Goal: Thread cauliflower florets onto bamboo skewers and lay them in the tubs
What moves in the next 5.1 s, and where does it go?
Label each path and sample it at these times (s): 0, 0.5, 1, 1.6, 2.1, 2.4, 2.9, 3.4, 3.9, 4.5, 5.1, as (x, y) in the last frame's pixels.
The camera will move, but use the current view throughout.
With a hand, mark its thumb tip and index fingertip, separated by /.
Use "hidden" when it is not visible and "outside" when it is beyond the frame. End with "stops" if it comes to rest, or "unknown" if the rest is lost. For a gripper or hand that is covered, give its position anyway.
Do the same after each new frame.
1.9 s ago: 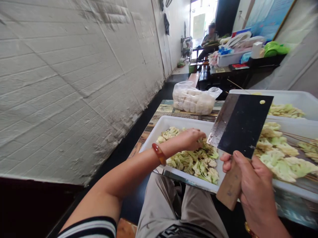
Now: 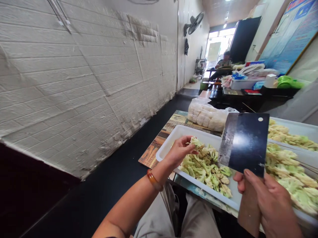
cleaver with wooden handle: (247, 156) (222, 156) (211, 156) (210, 152) (216, 150) (237, 154) (241, 155) (256, 155) (271, 158) (262, 157) (259, 157)
cauliflower floret: hidden hidden hidden hidden hidden (199, 150) (205, 150) (205, 145) (204, 135) (222, 140) hidden
left hand: (200, 146)/(198, 141) (198, 145)/(200, 146) (196, 146)/(195, 151) (197, 148)/(198, 145) (197, 150)/(199, 141) (198, 151)/(200, 144) (200, 154)/(202, 145) (203, 147)/(201, 138) (204, 136)/(204, 133) (219, 148)/(228, 143) (177, 148)/(178, 149)
right hand: (241, 172)/(242, 179) (233, 186)/(235, 191) (226, 189)/(220, 175) (222, 182)/(219, 168) (229, 178)/(226, 169) (236, 173)/(236, 183) (238, 166)/(235, 174) (251, 170)/(246, 176) (257, 176)/(263, 191) (251, 177)/(268, 197) (247, 176)/(248, 182)

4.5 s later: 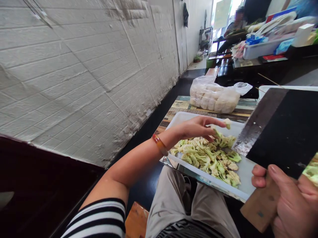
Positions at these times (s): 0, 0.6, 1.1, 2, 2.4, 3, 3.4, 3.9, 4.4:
cleaver with wooden handle: (278, 142) (274, 142) (267, 143) (231, 149) (221, 157) (215, 157) (206, 155) (210, 150) (200, 154)
cauliflower floret: hidden hidden (181, 129) (187, 135) (185, 138) (183, 141) (182, 141) (186, 140) (193, 138)
left hand: (221, 136)/(232, 129) (177, 138)/(178, 139) (182, 131)/(183, 127) (192, 141)/(194, 138) (189, 141)/(185, 146) (188, 142)/(182, 149) (189, 142)/(182, 150) (191, 143)/(191, 144) (199, 142)/(196, 138)
right hand: (262, 167)/(283, 190) (256, 165)/(258, 172) (251, 166)/(252, 172) (247, 194)/(248, 193) (242, 202)/(236, 186) (236, 199)/(229, 179) (228, 191)/(220, 172) (227, 186)/(221, 171) (225, 185)/(214, 165)

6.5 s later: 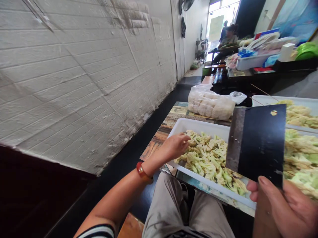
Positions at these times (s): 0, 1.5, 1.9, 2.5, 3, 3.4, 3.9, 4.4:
cleaver with wooden handle: hidden (253, 163) (251, 165) (234, 162) (236, 164) (235, 165) (237, 170) (235, 169)
left hand: (190, 144)/(192, 143) (193, 142)/(194, 136) (188, 138)/(195, 141) (192, 144)/(195, 137) (192, 142)/(197, 137) (193, 145)/(197, 138) (193, 148)/(199, 139) (195, 151)/(202, 142)

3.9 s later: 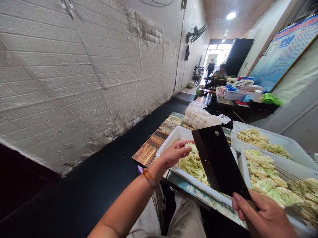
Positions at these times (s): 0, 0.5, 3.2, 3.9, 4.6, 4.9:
cleaver with wooden handle: (223, 171) (221, 171) (235, 164) (237, 168) stops
left hand: (193, 149)/(197, 143) (195, 151)/(199, 146) (192, 146)/(194, 142) (186, 139)/(186, 138) (194, 143)/(195, 145) (202, 134)/(199, 136)
right hand: (234, 195)/(238, 213) (233, 195)/(238, 213) (233, 174)/(229, 183) (235, 181)/(230, 188) (236, 183)/(229, 192) (236, 183)/(228, 191)

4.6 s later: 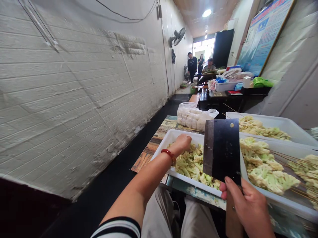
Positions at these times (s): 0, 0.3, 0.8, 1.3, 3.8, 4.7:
cleaver with wooden handle: (225, 163) (227, 162) (225, 164) (224, 164) (236, 162) hidden
left hand: (188, 144)/(190, 145) (189, 134)/(188, 136) (191, 137)/(192, 137) (178, 143)/(180, 143) (178, 148)/(182, 145) (191, 157)/(189, 153)
right hand: (225, 178)/(222, 188) (226, 177)/(222, 187) (223, 179)/(222, 186) (222, 179)/(222, 189) (233, 180)/(233, 186) outside

